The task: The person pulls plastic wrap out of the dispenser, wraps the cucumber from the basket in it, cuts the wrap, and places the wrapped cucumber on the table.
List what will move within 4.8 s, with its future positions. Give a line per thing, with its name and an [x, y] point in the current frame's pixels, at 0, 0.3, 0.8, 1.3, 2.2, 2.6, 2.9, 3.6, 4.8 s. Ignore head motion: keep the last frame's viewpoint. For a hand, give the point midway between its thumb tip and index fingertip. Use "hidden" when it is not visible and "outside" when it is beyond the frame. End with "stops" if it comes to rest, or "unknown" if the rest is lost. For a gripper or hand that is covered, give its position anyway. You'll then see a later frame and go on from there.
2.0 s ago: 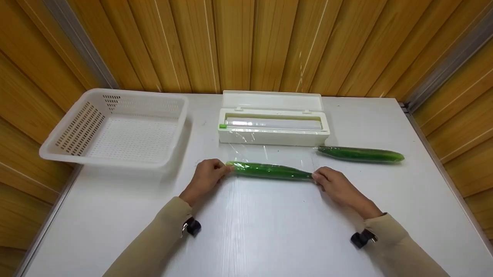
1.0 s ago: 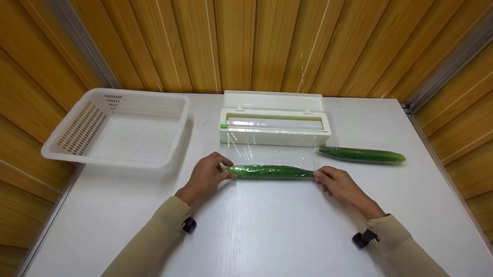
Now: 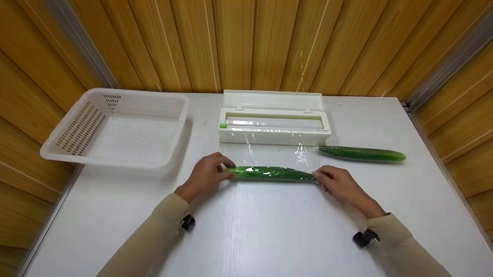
left hand: [239, 175] [240, 173] [232, 150] [226, 137] [230, 128] stops
right hand: [318, 180] [318, 179] [319, 173] [311, 162] [296, 157] [289, 157] [284, 153] [264, 136] [235, 127]

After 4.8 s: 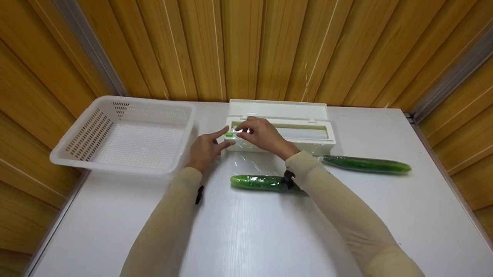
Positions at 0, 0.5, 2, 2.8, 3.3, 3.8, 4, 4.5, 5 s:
small green slide cutter: [229, 135] [229, 134] [234, 134] [244, 136] [256, 136] [269, 137] [272, 137] [275, 137] [277, 138]
right hand: [241, 136] [233, 137] [241, 138] [249, 139] [261, 140] [274, 141] [277, 141] [281, 141] [284, 141]

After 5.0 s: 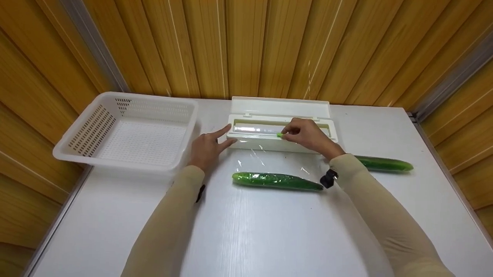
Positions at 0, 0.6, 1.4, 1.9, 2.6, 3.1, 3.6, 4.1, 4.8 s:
small green slide cutter: [280, 135] [283, 135] [302, 136] [310, 137] [314, 137] [327, 137] [328, 137] [333, 138] [333, 138]
right hand: [286, 139] [288, 139] [309, 140] [317, 141] [321, 141] [334, 141] stops

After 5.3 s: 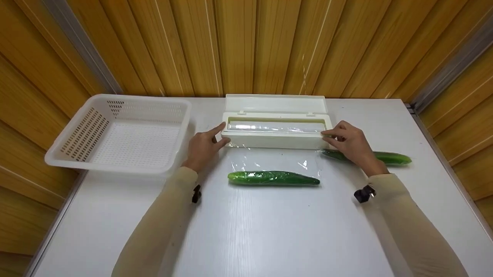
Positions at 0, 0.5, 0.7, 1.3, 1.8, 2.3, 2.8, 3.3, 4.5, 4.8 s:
clear plastic wrap sheet: [273, 159] [274, 159] [274, 159] [275, 158] [275, 158] [276, 159] [275, 165] [276, 166] [278, 179] [276, 183]
left hand: [231, 133] [234, 137] [234, 139] [233, 142] [235, 138] [236, 138] [236, 144] [232, 153] [229, 182] [227, 188]
right hand: [328, 140] [328, 141] [327, 141] [330, 141] [331, 142] [331, 141] [335, 148] [337, 157] [340, 190] [339, 198]

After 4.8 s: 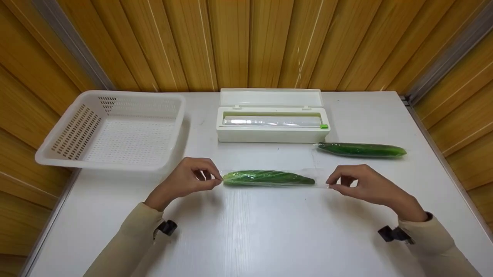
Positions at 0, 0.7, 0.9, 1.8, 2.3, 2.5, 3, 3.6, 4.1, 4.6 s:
clear plastic wrap sheet: [273, 178] [272, 183] [271, 185] [269, 184] [269, 186] [269, 187] [270, 189] [271, 188] [271, 183] [270, 179]
left hand: [223, 184] [223, 191] [223, 195] [224, 198] [224, 201] [225, 202] [225, 203] [233, 180] [237, 179] [237, 174]
right hand: [335, 191] [331, 204] [328, 205] [323, 201] [323, 204] [323, 205] [321, 208] [318, 183] [313, 183] [314, 177]

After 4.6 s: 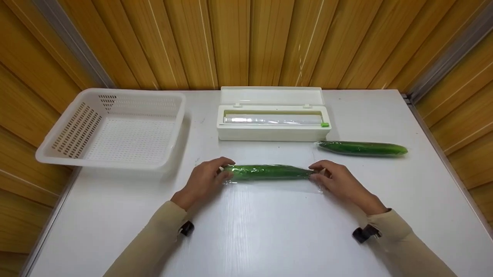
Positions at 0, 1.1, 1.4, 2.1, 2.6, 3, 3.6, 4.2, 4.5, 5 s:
left hand: [237, 172] [237, 174] [237, 173] [238, 177] [236, 171] [239, 178] [234, 182] stops
right hand: [315, 176] [316, 175] [314, 173] [314, 174] [315, 172] [316, 176] [317, 178] [318, 183] stops

